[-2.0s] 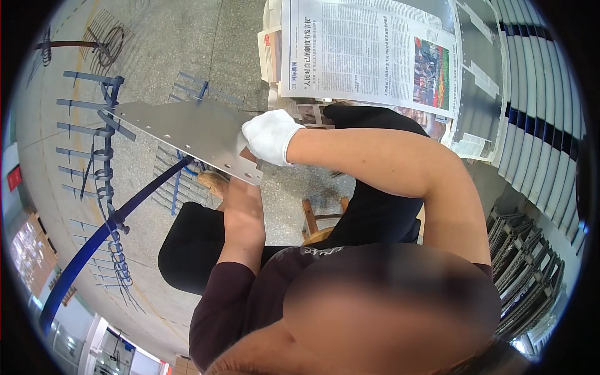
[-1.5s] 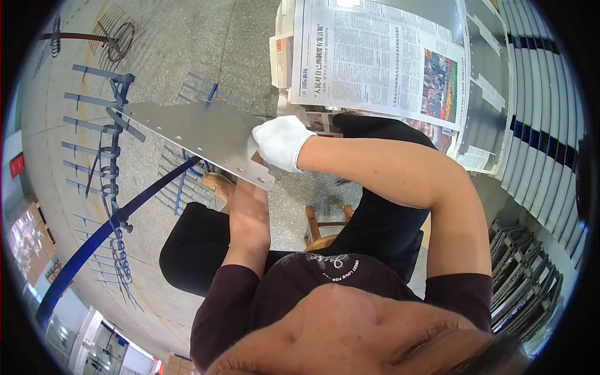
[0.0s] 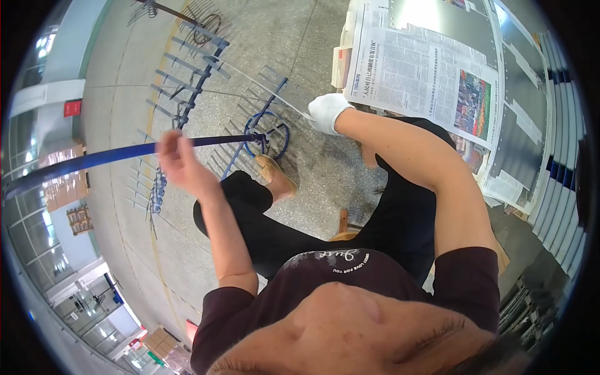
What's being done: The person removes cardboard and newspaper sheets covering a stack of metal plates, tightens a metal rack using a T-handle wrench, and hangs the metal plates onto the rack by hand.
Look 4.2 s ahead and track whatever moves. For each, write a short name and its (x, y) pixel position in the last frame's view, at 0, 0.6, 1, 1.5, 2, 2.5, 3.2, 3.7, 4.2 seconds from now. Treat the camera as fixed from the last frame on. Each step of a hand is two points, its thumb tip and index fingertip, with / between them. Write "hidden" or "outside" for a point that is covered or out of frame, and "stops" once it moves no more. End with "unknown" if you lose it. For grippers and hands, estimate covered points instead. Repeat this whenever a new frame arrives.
silver metal plate with holes: (267, 90) (259, 86) (260, 62) stops
left hand: (184, 138)/(168, 137) (85, 144)/(93, 142) (87, 128)/(95, 128) (90, 125)/(95, 130) (90, 131)/(91, 133) (89, 127)/(95, 131) (87, 128)/(94, 135) stops
right hand: (319, 120)/(322, 119) (320, 122)/(321, 117) (324, 152)/(321, 148) (324, 176)/(321, 169) (321, 169)/(321, 163) (451, 136)/(450, 130) (394, 26)/(395, 24) (393, 25)/(390, 21) (397, 33)/(396, 32)

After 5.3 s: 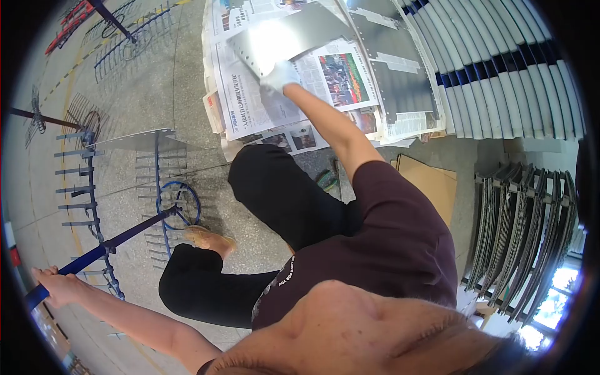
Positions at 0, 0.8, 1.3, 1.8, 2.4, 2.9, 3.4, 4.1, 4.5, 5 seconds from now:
silver metal plate with holes: (286, 37) (301, 93) stops
left hand: (35, 266)/(41, 273) (35, 276)/(40, 271) (36, 287)/(38, 273) stops
right hand: (268, 79)/(278, 68) (362, 76)/(361, 71) (362, 76)/(358, 70) (362, 74)/(361, 71) (363, 75)/(360, 72) (364, 77)/(360, 73) (365, 78)/(360, 73) (364, 76)/(360, 72) (352, 115)/(354, 113) (308, 150)/(300, 143)

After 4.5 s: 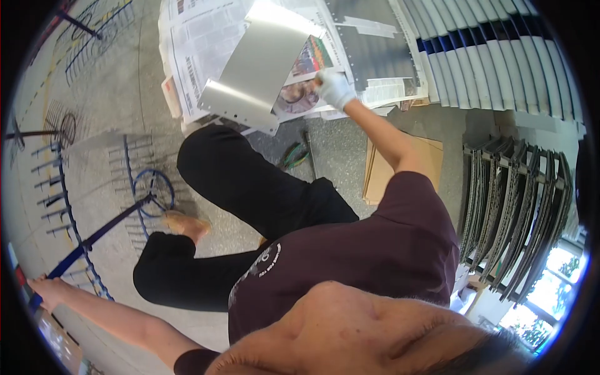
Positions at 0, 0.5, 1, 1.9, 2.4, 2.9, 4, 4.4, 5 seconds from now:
silver metal plate with holes: (260, 66) (258, 66) (269, 43) (284, 45) (258, 59) (261, 37) (286, 48) (279, 50) (276, 46)
right hand: (311, 84)/(314, 81) (264, 125)/(257, 119) (299, 130)/(286, 114) (350, 144)/(325, 111) (313, 139)/(329, 90) (296, 109)/(297, 87) (397, 86)/(375, 73) (406, 87)/(371, 72) (373, 118)/(359, 87)

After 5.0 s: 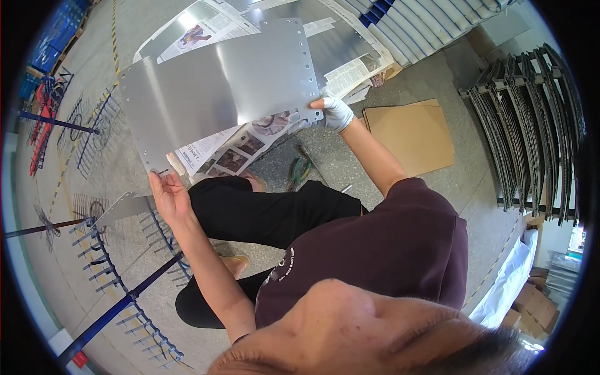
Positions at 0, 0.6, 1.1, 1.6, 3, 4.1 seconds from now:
silver metal plate with holes: (220, 89) (217, 90) (202, 90) (211, 79) (187, 105) (193, 100)
left hand: (151, 176)/(155, 168) (149, 179)/(154, 173) (143, 188)/(147, 184) (124, 258)/(115, 270) (121, 370)/(130, 370) (123, 373)/(134, 373)
right hand: (314, 104)/(297, 85) (303, 81)/(299, 87) (304, 110)/(290, 93) (313, 92)/(304, 84) (179, 86)/(175, 92) (185, 88)/(179, 88)

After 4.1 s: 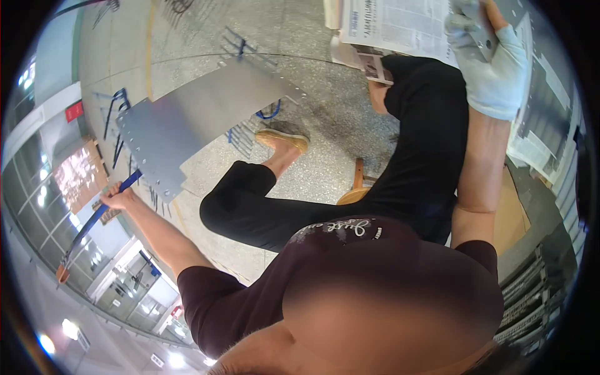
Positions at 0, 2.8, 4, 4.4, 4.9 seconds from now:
silver metal plate with holes: (486, 33) (194, 87) (238, 24) (237, 26) (234, 29)
left hand: (99, 195)/(110, 197) (104, 155)/(103, 158) (264, 54)/(273, 49) (264, 54)/(272, 46) (263, 54)/(267, 46)
right hand: (497, 13)/outside (207, 78)/(207, 63) (215, 60)/(216, 52) (215, 59)/(214, 54) (211, 60)/(211, 55)

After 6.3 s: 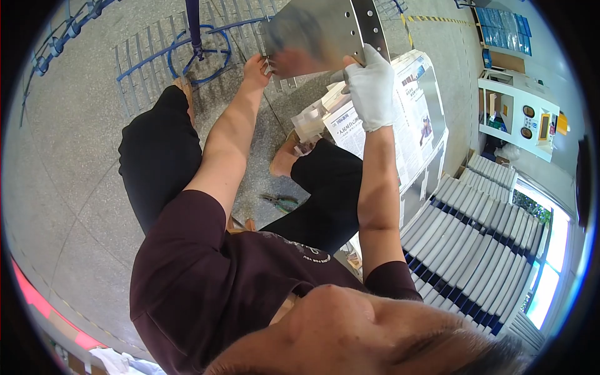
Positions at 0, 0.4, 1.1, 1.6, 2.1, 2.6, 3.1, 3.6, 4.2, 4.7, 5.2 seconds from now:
silver metal plate with holes: (312, 37) (311, 37) (309, 34) (308, 36) (295, 21) (285, 17) (286, 21) (293, 19) (287, 2) (370, 27) (373, 25)
left hand: (257, 54)/(262, 53) (256, 53)/(261, 54) (255, 54)/(261, 53) (254, 54)/(261, 53) (253, 54)/(262, 55) (215, 107)/(220, 110) (203, 114)/(206, 119) (202, 114)/(203, 120) (231, 89)/(234, 93) (267, 15)/(267, 15) outside
right hand: (346, 60)/(345, 55) (345, 56)/(345, 52) (343, 57)/(346, 49) (342, 57)/(344, 49) (349, 65)/(349, 45) (351, 84)/(354, 69) (347, 80)/(353, 68) (350, 77)/(355, 66) (363, 72)/(367, 49) stops

